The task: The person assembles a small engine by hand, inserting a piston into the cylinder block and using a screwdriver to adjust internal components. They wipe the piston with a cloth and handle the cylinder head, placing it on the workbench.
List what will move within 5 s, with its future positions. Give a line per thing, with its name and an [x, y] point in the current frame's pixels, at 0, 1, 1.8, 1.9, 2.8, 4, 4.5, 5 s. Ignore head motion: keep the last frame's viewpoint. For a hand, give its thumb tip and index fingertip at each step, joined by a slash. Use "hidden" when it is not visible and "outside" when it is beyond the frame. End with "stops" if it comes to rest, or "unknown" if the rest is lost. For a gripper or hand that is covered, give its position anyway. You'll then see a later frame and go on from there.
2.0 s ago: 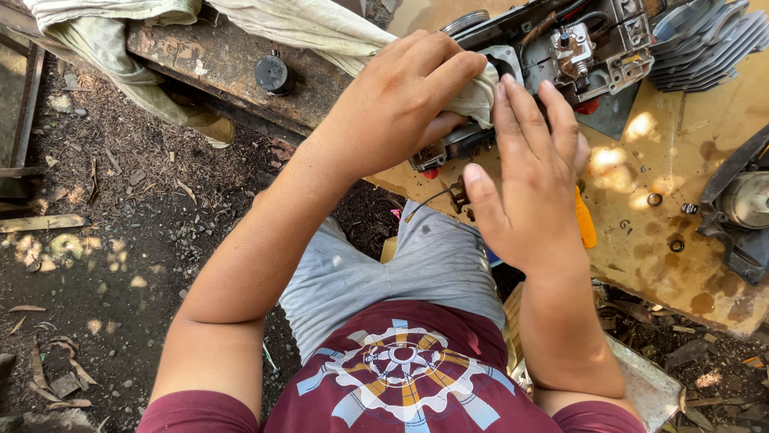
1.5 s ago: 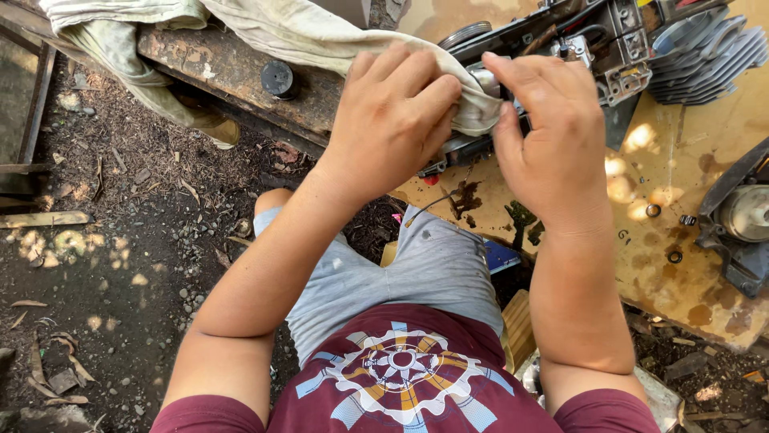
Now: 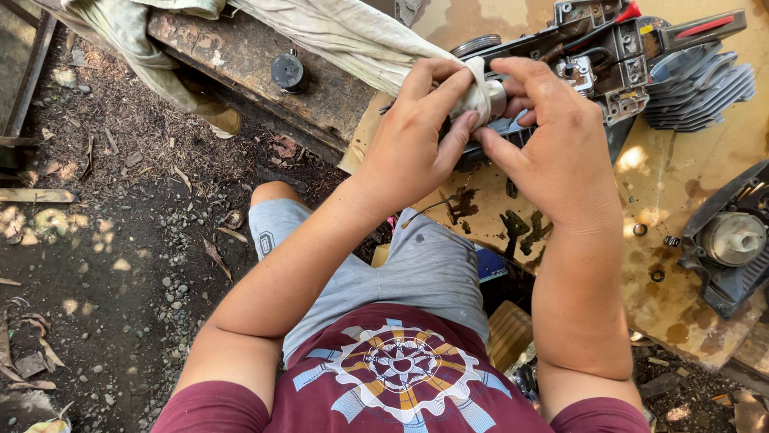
off-white cloth rag: [354, 38] [339, 71] [346, 77] [348, 79] [340, 81] [240, 170] [240, 170] [373, 32]
silver piston: [493, 97] [493, 104] [508, 106] [508, 106] [511, 104] [469, 146] stops
left hand: [473, 118]/[472, 72] [429, 135]/[435, 97] [462, 144]/[453, 107] [465, 149]/[456, 112] [504, 234]/[455, 118] [286, 268]/[289, 254] [435, 142]/[456, 88] [465, 114]/[478, 92]
right hand: [482, 132]/[499, 60] [483, 135]/[473, 69] [484, 134]/[486, 78] [485, 135]/[488, 79] [494, 132]/[493, 78] [447, 293]/[470, 248] [654, 243]/[684, 230] [655, 242]/[661, 226]

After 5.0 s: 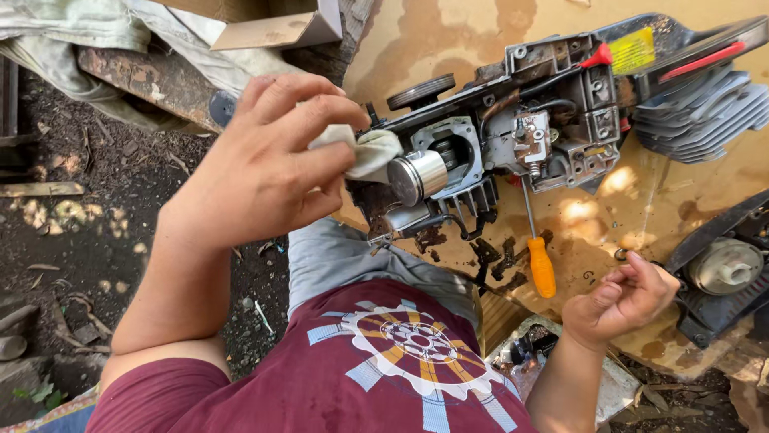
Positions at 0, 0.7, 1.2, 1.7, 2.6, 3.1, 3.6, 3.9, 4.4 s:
off-white cloth rag: [240, 69] [247, 126] [160, 168] stops
left hand: [333, 180]/[337, 159] [402, 262]/[393, 237] [293, 223]/[280, 176] [187, 264]/[163, 214] [158, 317]/[106, 298] [205, 301]/[166, 295] [206, 304]/[184, 291] [182, 252]/[160, 246] [157, 256]/[131, 250]
right hand: [617, 284]/[636, 256] [654, 268]/[672, 238] [624, 276]/[649, 248] [576, 305]/[605, 268] [564, 325]/[593, 280] [569, 328]/[594, 279] [550, 374]/[568, 366] [576, 359]/[586, 352] [687, 251]/[712, 240]

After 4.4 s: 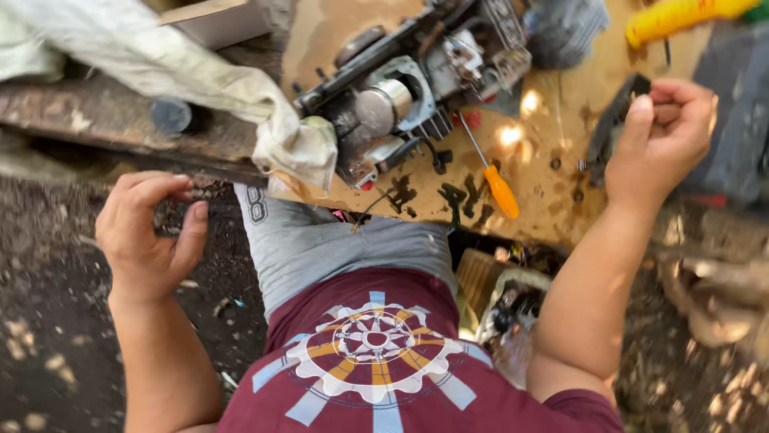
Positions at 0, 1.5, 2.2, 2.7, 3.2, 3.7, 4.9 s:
silver piston: [382, 106] [382, 106] [382, 106] [382, 106] [382, 106] [382, 106] [395, 131]
finned metal engine cylinder: [565, 30] [603, 111] [582, 141] stops
left hand: [199, 201]/[178, 187] [284, 217]/[259, 171] [352, 171]/[366, 136] [268, 206]/[258, 177] [271, 207]/[263, 176] [299, 203]/[296, 172] [375, 163]/[369, 118]
right hand: [640, 111]/[653, 95] [561, 136]/[637, 112] [633, 77]/[630, 60] [618, 63]/[598, 57] [618, 62]/[606, 56] unknown

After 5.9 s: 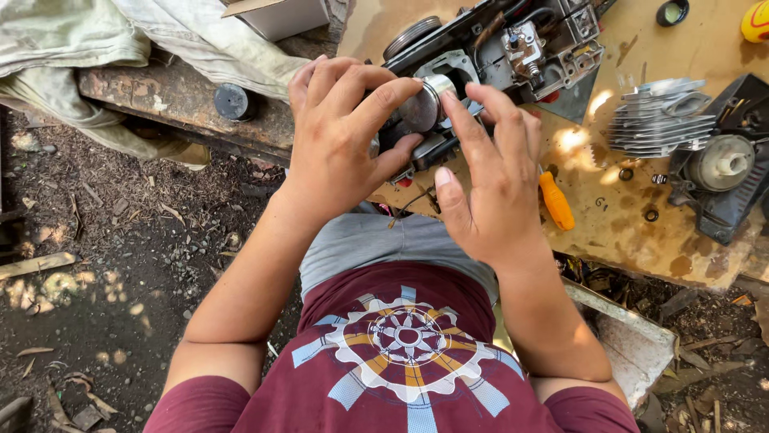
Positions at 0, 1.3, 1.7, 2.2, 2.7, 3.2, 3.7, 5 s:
silver piston: [427, 102] [453, 69] [454, 68] [465, 73] [469, 66] [470, 66] [470, 69] [463, 59]
left hand: [411, 135]/[415, 82] [423, 104]/[428, 58] [424, 102]/[431, 54] [426, 114]/[425, 52] [422, 109]/[403, 59] [421, 112]/[407, 65] [403, 91]/[402, 76] [416, 92]/[398, 73]
right hand: [440, 165]/[452, 91] [670, 29]/[667, 6] [651, 36]/[650, 2] [649, 28]/[652, 1] [673, 16]/outside [670, 12]/outside [646, 57]/[617, 27] [465, 122]/[411, 115]

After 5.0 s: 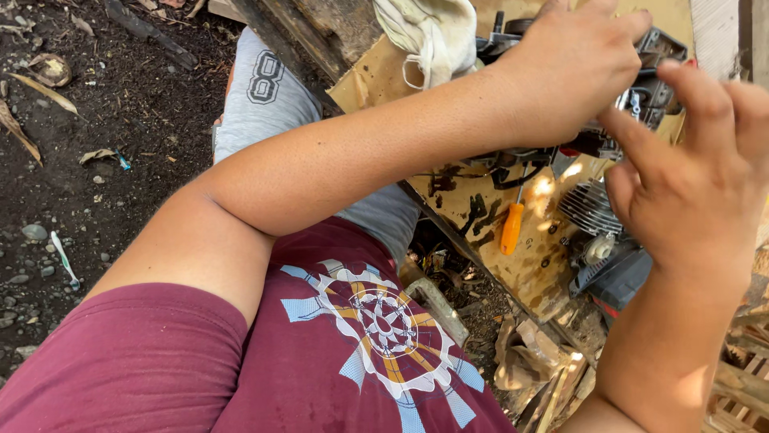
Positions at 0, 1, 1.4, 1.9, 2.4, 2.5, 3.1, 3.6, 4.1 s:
silver piston: [620, 106] [619, 129] [626, 117] [634, 128] [638, 124] [638, 124] [644, 125] [646, 128] [635, 125]
left hand: [602, 107]/[604, 79] [603, 109]/[615, 94] [596, 130]/[624, 96] [601, 141]/[635, 102] [608, 141]/[632, 106] [607, 141]/[630, 103] [611, 143]/[641, 103] [614, 144]/[645, 106] [604, 145]/[623, 103]
right hand: [652, 172]/[622, 133] [651, 169]/[652, 123] [632, 154]/[663, 118] [627, 153]/[668, 117] [678, 198]/[675, 176] [671, 191]/[672, 170] [660, 170]/[653, 158] [709, 201]/[722, 171] [640, 185]/[655, 142]

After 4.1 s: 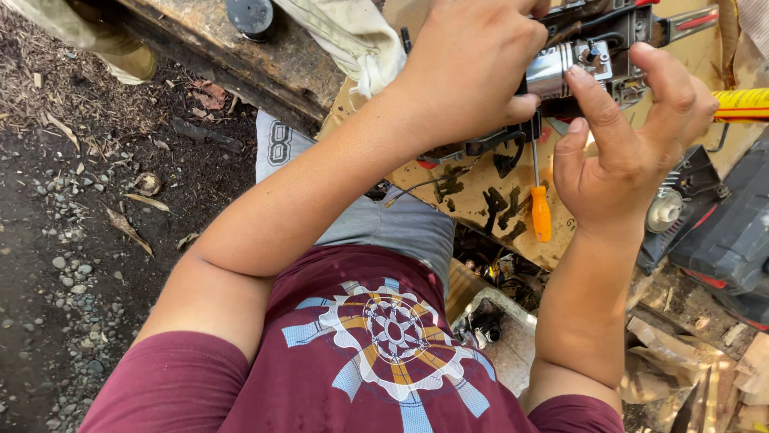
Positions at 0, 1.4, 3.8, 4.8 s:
silver piston: [549, 71] [551, 76] [599, 84] [599, 84]
finned metal engine cylinder: [628, 164] [628, 164] [635, 154] [622, 232]
left hand: [525, 102]/[520, 57] [523, 104]/[523, 63] [530, 90]/[573, 23] [577, 261]/[688, 200]
right hand: [587, 127]/[569, 81] [557, 143]/[574, 99] [598, 164]/[705, 135] [576, 250]/[721, 187]

